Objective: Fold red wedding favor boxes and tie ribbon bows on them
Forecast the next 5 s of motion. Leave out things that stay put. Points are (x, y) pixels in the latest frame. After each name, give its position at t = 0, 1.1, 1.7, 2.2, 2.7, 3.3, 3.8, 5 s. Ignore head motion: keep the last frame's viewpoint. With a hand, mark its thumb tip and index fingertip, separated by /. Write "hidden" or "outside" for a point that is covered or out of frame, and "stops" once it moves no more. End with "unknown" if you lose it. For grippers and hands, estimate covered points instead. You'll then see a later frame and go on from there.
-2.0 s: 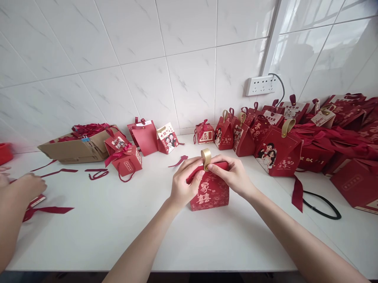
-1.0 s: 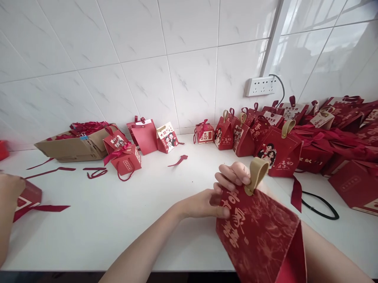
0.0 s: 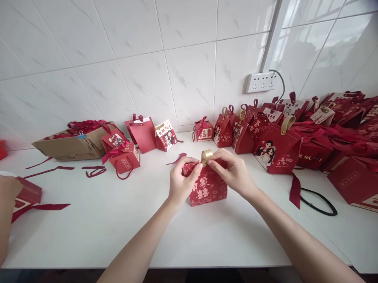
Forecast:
left hand: (200, 164)/(198, 163) (201, 165)/(198, 164) (204, 168)/(203, 168) (206, 167)/(204, 168) (204, 167)/(204, 168) (202, 165)/(202, 167) (203, 167)/(200, 166) (202, 169)/(195, 161)

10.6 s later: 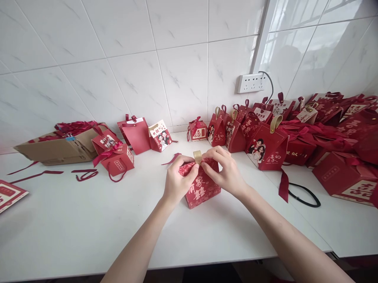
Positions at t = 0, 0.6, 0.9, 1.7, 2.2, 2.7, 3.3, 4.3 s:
right hand: (204, 163)/(201, 162) (205, 163)/(201, 162) (206, 163)/(206, 162) (204, 161)/(205, 159) (205, 161)/(205, 155) (205, 163)/(203, 163) stops

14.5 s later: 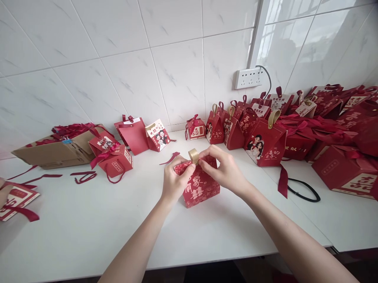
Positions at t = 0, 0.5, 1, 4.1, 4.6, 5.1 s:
red floral favor box with gold loop handle: (200, 183) (213, 179) (206, 186) hidden hidden hidden
left hand: (194, 164)/(192, 169) (200, 173)/(203, 170) (204, 172)/(194, 166) unknown
right hand: (202, 161)/(199, 162) (213, 143)/(209, 156) (204, 165)/(202, 165) unknown

